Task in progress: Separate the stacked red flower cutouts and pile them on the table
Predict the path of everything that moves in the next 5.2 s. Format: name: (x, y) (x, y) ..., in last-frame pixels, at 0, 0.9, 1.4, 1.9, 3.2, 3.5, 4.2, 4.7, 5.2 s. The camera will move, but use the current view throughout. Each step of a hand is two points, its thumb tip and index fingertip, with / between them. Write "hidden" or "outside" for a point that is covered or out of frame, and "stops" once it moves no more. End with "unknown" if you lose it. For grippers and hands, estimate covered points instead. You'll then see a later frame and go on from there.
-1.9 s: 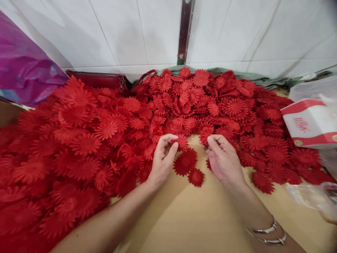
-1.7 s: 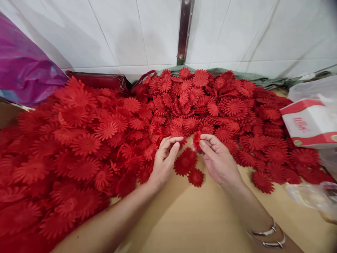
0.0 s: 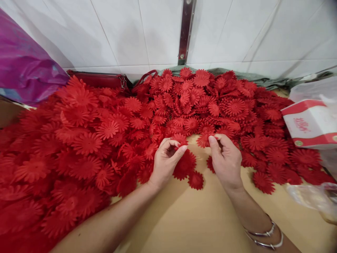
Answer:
stack of red flower cutouts: (180, 141) (187, 144) (185, 146) (185, 145) (188, 144) (189, 145) (188, 148) (187, 149) (195, 145)
left hand: (186, 146)/(181, 148) (189, 150)/(182, 137) (189, 149)/(187, 142) (188, 149)/(185, 143) (186, 147)/(187, 151) (186, 147)/(187, 146) (192, 152)/(188, 152) (184, 145)/(182, 148) (189, 149)/(189, 144)
right hand: (210, 139)/(207, 146) (192, 148)/(192, 140) (193, 148)/(188, 150) (192, 148)/(191, 150) (193, 146)/(194, 138) (192, 147)/(193, 140) (194, 149)/(196, 160) (191, 151)/(191, 140) (195, 145)/(195, 141)

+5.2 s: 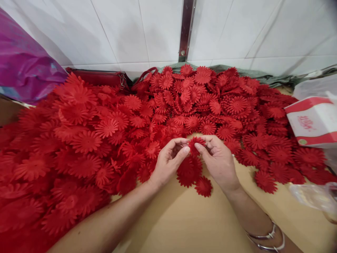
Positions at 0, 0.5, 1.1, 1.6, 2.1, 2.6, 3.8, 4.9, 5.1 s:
stack of red flower cutouts: (195, 144) (187, 143) (186, 144) (190, 146) (185, 142) (177, 141) (182, 143) (189, 145) (188, 145)
left hand: (190, 148)/(190, 142) (188, 145)/(182, 147) (190, 147)/(183, 151) (191, 148)/(186, 152) (186, 144)/(180, 146) (179, 139)/(175, 138) (184, 147)/(185, 145) (193, 151)/(193, 151) (192, 150)/(193, 152)
right hand: (196, 144)/(196, 140) (190, 150)/(191, 144) (188, 151)/(190, 140) (192, 149)/(196, 149) (199, 146)/(201, 147) (211, 143)/(214, 141) (197, 155)/(187, 151) (195, 147)/(191, 145) (194, 147)/(192, 145)

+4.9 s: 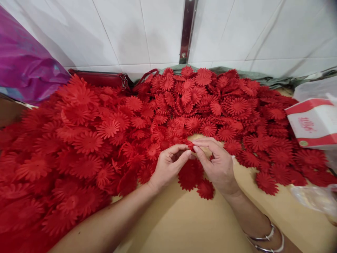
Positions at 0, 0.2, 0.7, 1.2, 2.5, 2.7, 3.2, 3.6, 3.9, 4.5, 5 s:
stack of red flower cutouts: (190, 146) (189, 146) (191, 144) (189, 145) (188, 144) (188, 142) (188, 144) (197, 142) (195, 143) (186, 148) (187, 148)
left hand: (194, 152)/(194, 152) (193, 151)/(194, 153) (189, 152)/(190, 151) (188, 150)/(188, 148) (184, 143)/(181, 148) (188, 147)/(182, 140) (188, 148)/(181, 138) (178, 142)/(181, 139) (187, 147)/(188, 142) (186, 146)/(182, 151) (192, 152)/(186, 155)
right hand: (196, 148)/(192, 146) (195, 148)/(193, 146) (194, 149)/(192, 143) (193, 150)/(189, 146) (197, 147)/(194, 145) (196, 147)/(194, 142) (191, 149)/(196, 135) (198, 143)/(199, 139) (194, 146)/(193, 147) (193, 148)/(195, 138) (199, 145)/(199, 147)

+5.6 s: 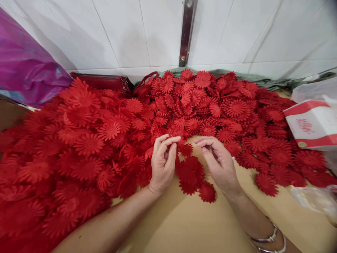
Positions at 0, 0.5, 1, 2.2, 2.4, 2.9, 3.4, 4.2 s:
stack of red flower cutouts: (176, 143) (184, 147) (188, 146) (191, 146) (191, 146) (210, 139) (196, 142) (183, 147)
left hand: (176, 146)/(179, 139) (188, 149)/(178, 142) (187, 148)/(182, 146) (192, 151)/(184, 144) (193, 151)/(184, 144) (195, 155)/(186, 150) (184, 152)/(185, 145) (190, 148)/(183, 153)
right hand: (203, 148)/(197, 147) (192, 154)/(191, 144) (194, 150)/(192, 149) (197, 146)/(196, 148) (198, 146)/(197, 147) (212, 139)/(215, 141) (201, 144)/(202, 141) (191, 153)/(190, 147)

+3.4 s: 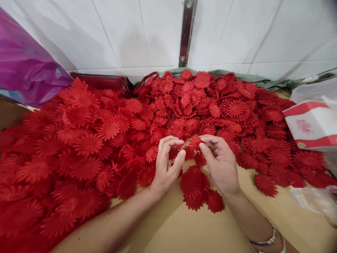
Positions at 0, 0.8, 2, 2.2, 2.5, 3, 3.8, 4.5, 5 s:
stack of red flower cutouts: (196, 143) (183, 147) (190, 150) (197, 146) (210, 141) (203, 139) (186, 148) (190, 150) (184, 145)
small red flower cutout: hidden hidden hidden hidden (197, 156) (191, 152) hidden hidden hidden
left hand: (183, 152)/(184, 145) (189, 149)/(182, 154) (191, 153)/(190, 154) (195, 155)/(193, 158) (197, 159)/(194, 163) (181, 152)/(177, 143) (191, 151)/(186, 155) (194, 153)/(189, 159) (183, 145)/(183, 151)
right hand: (201, 144)/(202, 141) (190, 153)/(189, 147) (197, 148)/(194, 150) (202, 144)/(200, 148) (214, 138)/(215, 144) (207, 140)/(212, 138) (199, 148)/(198, 145) (197, 148)/(195, 149) (212, 139)/(210, 140)

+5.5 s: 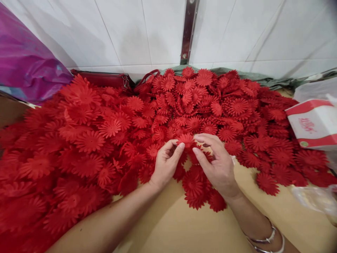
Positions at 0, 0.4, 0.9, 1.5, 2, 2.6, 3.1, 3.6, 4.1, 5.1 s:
stack of red flower cutouts: (186, 141) (185, 144) (179, 144) (180, 137) (173, 139) (175, 140) (178, 140) (175, 137) (178, 139) (176, 143)
left hand: (187, 145)/(185, 148) (192, 148)/(187, 151) (184, 142)/(181, 149) (181, 140)/(179, 144) (172, 139)/(173, 141) (179, 142)/(178, 146) (176, 140)/(176, 143) (174, 138)/(174, 141) (182, 143)/(181, 140) (183, 144)/(180, 148)
right hand: (197, 148)/(195, 139) (194, 149)/(192, 140) (186, 146)/(182, 145) (189, 134)/(189, 135) (196, 130)/(193, 131) (182, 142)/(180, 143) (202, 124)/(204, 127) (210, 121)/(193, 124) (183, 142)/(180, 135) (188, 140)/(184, 134)

